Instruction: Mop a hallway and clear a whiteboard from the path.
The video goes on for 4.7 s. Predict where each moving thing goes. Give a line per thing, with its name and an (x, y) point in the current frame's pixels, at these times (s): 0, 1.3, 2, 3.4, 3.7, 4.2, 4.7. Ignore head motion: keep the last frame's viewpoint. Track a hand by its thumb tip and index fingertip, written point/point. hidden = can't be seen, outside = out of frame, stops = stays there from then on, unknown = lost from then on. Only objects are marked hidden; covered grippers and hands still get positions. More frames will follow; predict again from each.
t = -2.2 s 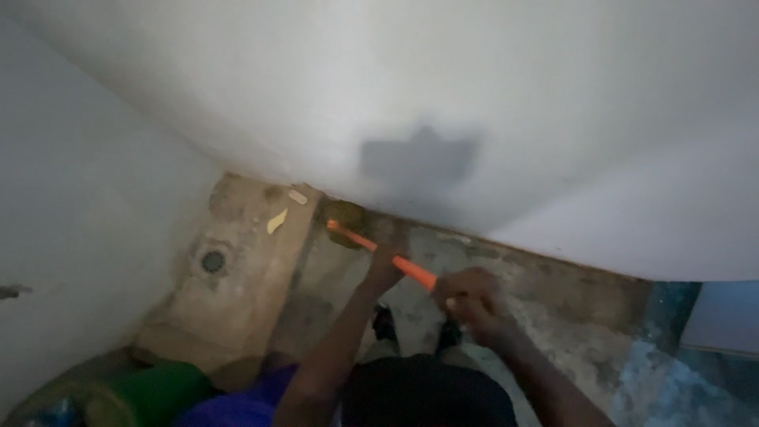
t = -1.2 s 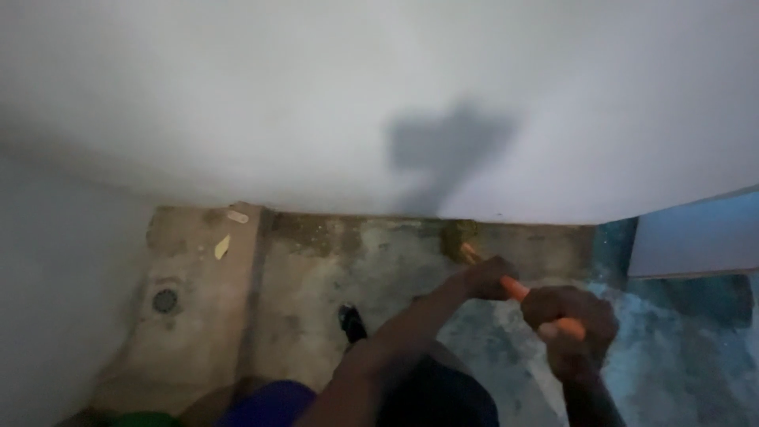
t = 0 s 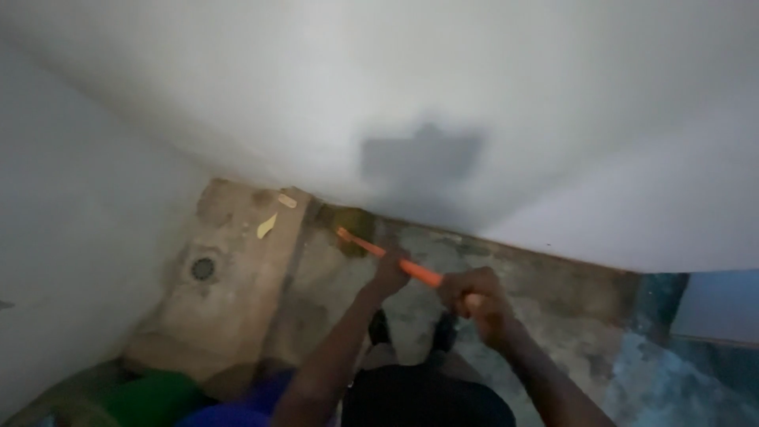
orange-handled mop: (372, 249) (362, 254) (332, 264) (308, 258) (286, 264) (282, 299) (302, 259)
left hand: (414, 268)/(410, 260) (408, 281)/(403, 276) (372, 288)/(365, 287) (358, 278)/(355, 270) (347, 266)/(345, 264) (340, 281)/(335, 285) (364, 258)/(361, 257)
right hand: (484, 297)/(471, 313) (456, 319)/(449, 332) (388, 353)/(395, 354) (379, 348)/(384, 352) (329, 319)/(350, 326) (366, 282)/(373, 292) (335, 325)/(346, 329)

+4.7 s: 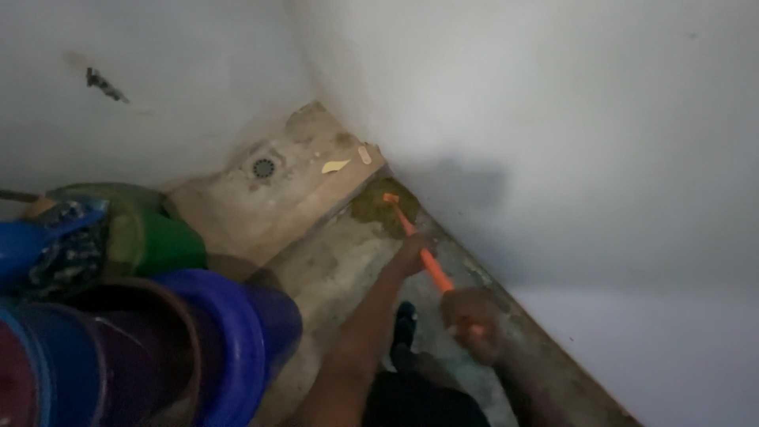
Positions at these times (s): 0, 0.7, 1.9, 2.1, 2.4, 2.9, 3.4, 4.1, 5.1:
orange-handled mop: (409, 229) (309, 289) (388, 252) (342, 273) (306, 302) (373, 253) (401, 247) (338, 339) (417, 289)
left hand: (434, 260)/(432, 257) (358, 295)/(353, 295) (446, 266)/(443, 261) (396, 276)/(389, 277) (358, 300)/(350, 304) (427, 264)/(418, 256) (457, 257)/(451, 250) (397, 320)/(391, 318) (477, 284)/(470, 285)
right hand: (463, 330)/(456, 335) (399, 310)/(409, 318) (487, 334)/(481, 329) (460, 343)/(458, 340) (384, 394)/(400, 378) (434, 365)/(445, 358) (509, 340)/(515, 345) (449, 394)/(470, 385) (600, 369)/(590, 373)

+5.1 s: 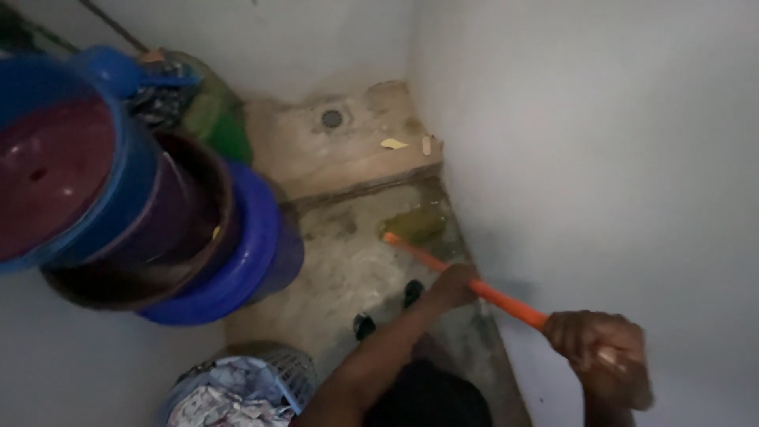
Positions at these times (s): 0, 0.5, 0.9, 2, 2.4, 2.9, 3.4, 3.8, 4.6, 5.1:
orange-handled mop: (434, 263) (338, 293) (374, 283) (371, 297) (350, 307) (469, 293) (429, 292) (346, 290) (422, 294) (477, 282)
left hand: (479, 292)/(472, 291) (378, 306)/(376, 304) (421, 302)/(413, 300) (413, 317)/(404, 318) (396, 323)/(385, 323) (493, 325)/(483, 326) (467, 319)/(463, 315) (387, 305)/(379, 308) (466, 291)/(462, 296) (475, 282)/(471, 278)
right hand: (609, 353)/(591, 363) (451, 342)/(450, 351) (483, 368)/(480, 365) (508, 372)/(507, 380) (462, 397)/(463, 400) (510, 421)/(512, 420) outside/(533, 422) (437, 411)/(433, 405) (583, 317)/(570, 339) (579, 297)/(553, 278)

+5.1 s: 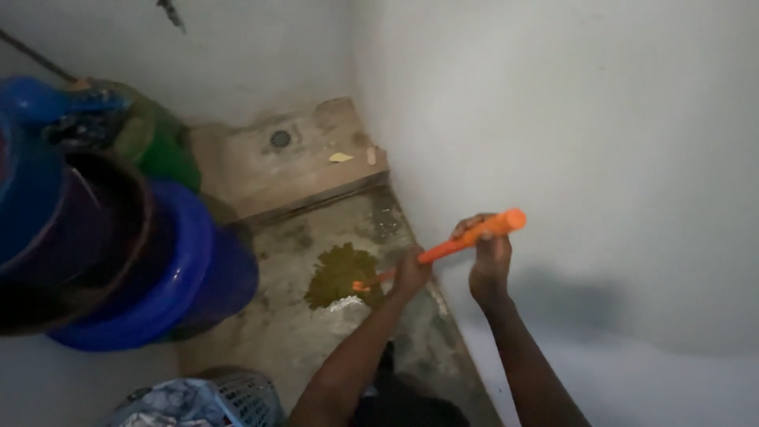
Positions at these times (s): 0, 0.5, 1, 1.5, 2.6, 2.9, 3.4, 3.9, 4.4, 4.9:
orange-handled mop: (427, 256) (450, 243) (449, 238) (447, 240) (348, 280) stops
light blue laundry basket with clothes: (196, 406) (196, 406) (196, 406) (196, 406) (196, 406) (196, 406) (196, 406) (196, 406) (41, 400) (89, 363)
left hand: (430, 260)/(426, 257) (465, 247)/(459, 245) (463, 241)/(459, 241) (457, 247)/(443, 229) (264, 343)/(246, 341) (223, 414)/(206, 418) outside (114, 413)/(94, 420) (79, 412)/outside (107, 399)/(99, 426)
right hand: (489, 235)/(472, 228) (545, 185)/(518, 188) (527, 178)/(504, 181) (485, 201)/(494, 202) (273, 330)/(273, 303) (229, 402)/(222, 375) (210, 412)/(197, 391) (162, 381)/(155, 363) (138, 334)/(140, 312) (164, 304)/(175, 271)

